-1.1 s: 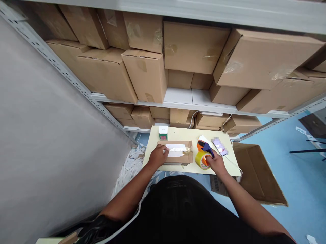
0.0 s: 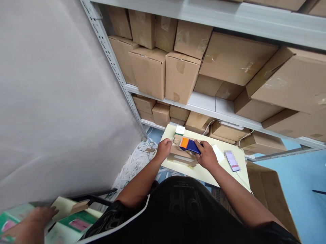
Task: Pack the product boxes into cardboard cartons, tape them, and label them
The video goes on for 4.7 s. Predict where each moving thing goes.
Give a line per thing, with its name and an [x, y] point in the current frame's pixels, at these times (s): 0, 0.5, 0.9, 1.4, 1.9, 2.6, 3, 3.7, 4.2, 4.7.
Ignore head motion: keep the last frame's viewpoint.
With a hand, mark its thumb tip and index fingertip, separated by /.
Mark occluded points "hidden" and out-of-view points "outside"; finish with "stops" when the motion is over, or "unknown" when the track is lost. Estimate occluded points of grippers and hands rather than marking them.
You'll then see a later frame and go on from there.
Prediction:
small cardboard carton: [182, 153] [182, 154] [183, 156] [186, 153] [186, 152] [189, 150] [185, 159] [187, 157] stops
blue and orange tape dispenser: [189, 146] [187, 146] [188, 149] [189, 152] [190, 151] [191, 149] [186, 152] [201, 150] [213, 157] [211, 169]
left hand: [169, 142]/[171, 144] [168, 143]/[170, 145] [172, 146]/[171, 150] [174, 147]/[174, 151] [173, 148]/[173, 147] [180, 158]/[185, 142] [175, 163]/[179, 147] [177, 162]/[180, 145] stops
right hand: [197, 152]/[194, 140] [194, 151]/[192, 140] [195, 154]/[192, 144] [194, 157]/[193, 147] [195, 156]/[195, 145] [195, 155]/[195, 144] [191, 157]/[190, 146] [204, 156]/[202, 144] [216, 163]/[215, 153] [210, 168]/[208, 166]

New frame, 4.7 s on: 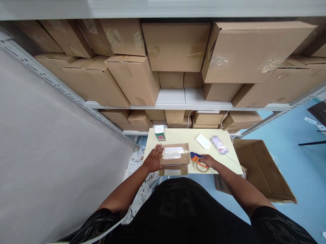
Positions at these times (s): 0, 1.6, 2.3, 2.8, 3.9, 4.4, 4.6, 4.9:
small cardboard carton: [174, 158] [175, 160] [184, 160] [185, 165] [174, 157] [178, 159] stops
blue and orange tape dispenser: [199, 161] [201, 154] stops
left hand: [165, 166]/[163, 148] [162, 154]/[163, 155] [168, 172]/[169, 157] [170, 158]/[170, 153] [163, 170]/[162, 163] [164, 165]/[161, 155] stops
right hand: [199, 161]/[198, 158] [192, 152]/[191, 153] [200, 170]/[200, 166] unknown

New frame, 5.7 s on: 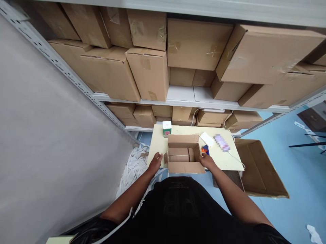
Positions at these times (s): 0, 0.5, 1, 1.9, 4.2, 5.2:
small cardboard carton: [183, 154] [187, 152] [181, 165] [166, 198] outside outside
left hand: [162, 153]/[160, 152] [163, 165]/[165, 165] [177, 182]/[176, 180] outside unknown

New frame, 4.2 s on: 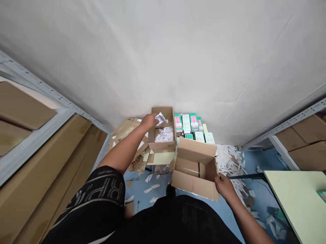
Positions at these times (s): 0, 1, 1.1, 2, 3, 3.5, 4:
small cardboard carton: [195, 168] [219, 183] [224, 189] outside outside outside outside
green and white product box: [322, 195] [322, 195] [322, 195] [322, 195] outside outside outside
crumpled printed paper wad: [161, 119] [314, 209] stops
left hand: [157, 121]/[157, 119] [199, 165]/[203, 156] [206, 170]/[208, 160] [303, 190]/[300, 188] outside outside outside
right hand: [215, 177]/[212, 179] [239, 216]/[235, 211] [246, 225]/[241, 219] outside outside outside outside

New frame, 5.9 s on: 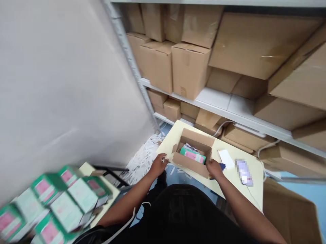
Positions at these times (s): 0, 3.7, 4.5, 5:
small cardboard carton: [193, 152] outside [146, 207] [185, 173]
bunch of white filler paper: hidden outside [187, 149] [187, 149]
left hand: [168, 159]/[167, 155] outside [89, 234]/[100, 214] [150, 187]/[154, 176]
right hand: [208, 160]/[207, 163] outside [170, 223]/[169, 230] [201, 192]/[199, 195]

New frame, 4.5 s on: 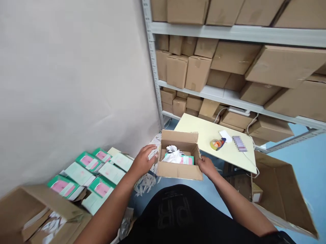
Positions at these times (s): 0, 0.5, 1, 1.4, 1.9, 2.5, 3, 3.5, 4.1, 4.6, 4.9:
small cardboard carton: [179, 155] [200, 140] [198, 122] [199, 123] [199, 122] [199, 122] [199, 121] [200, 121] [198, 115] stops
blue and orange tape dispenser: [218, 144] [218, 144] [218, 144] [218, 144] [218, 144] [218, 144] [216, 144] [220, 141] [205, 120] stops
left hand: [156, 155]/[158, 148] [180, 144]/[180, 140] [184, 124]/[185, 124] [184, 125]/[190, 119] [187, 118]/[190, 115] [192, 118]/[193, 118] [195, 121]/[198, 122] [199, 118]/[199, 120] [199, 107]/[198, 111] [198, 105]/[198, 111] [199, 108]/[198, 112]
right hand: [198, 161]/[198, 165] [214, 149]/[212, 152] unknown

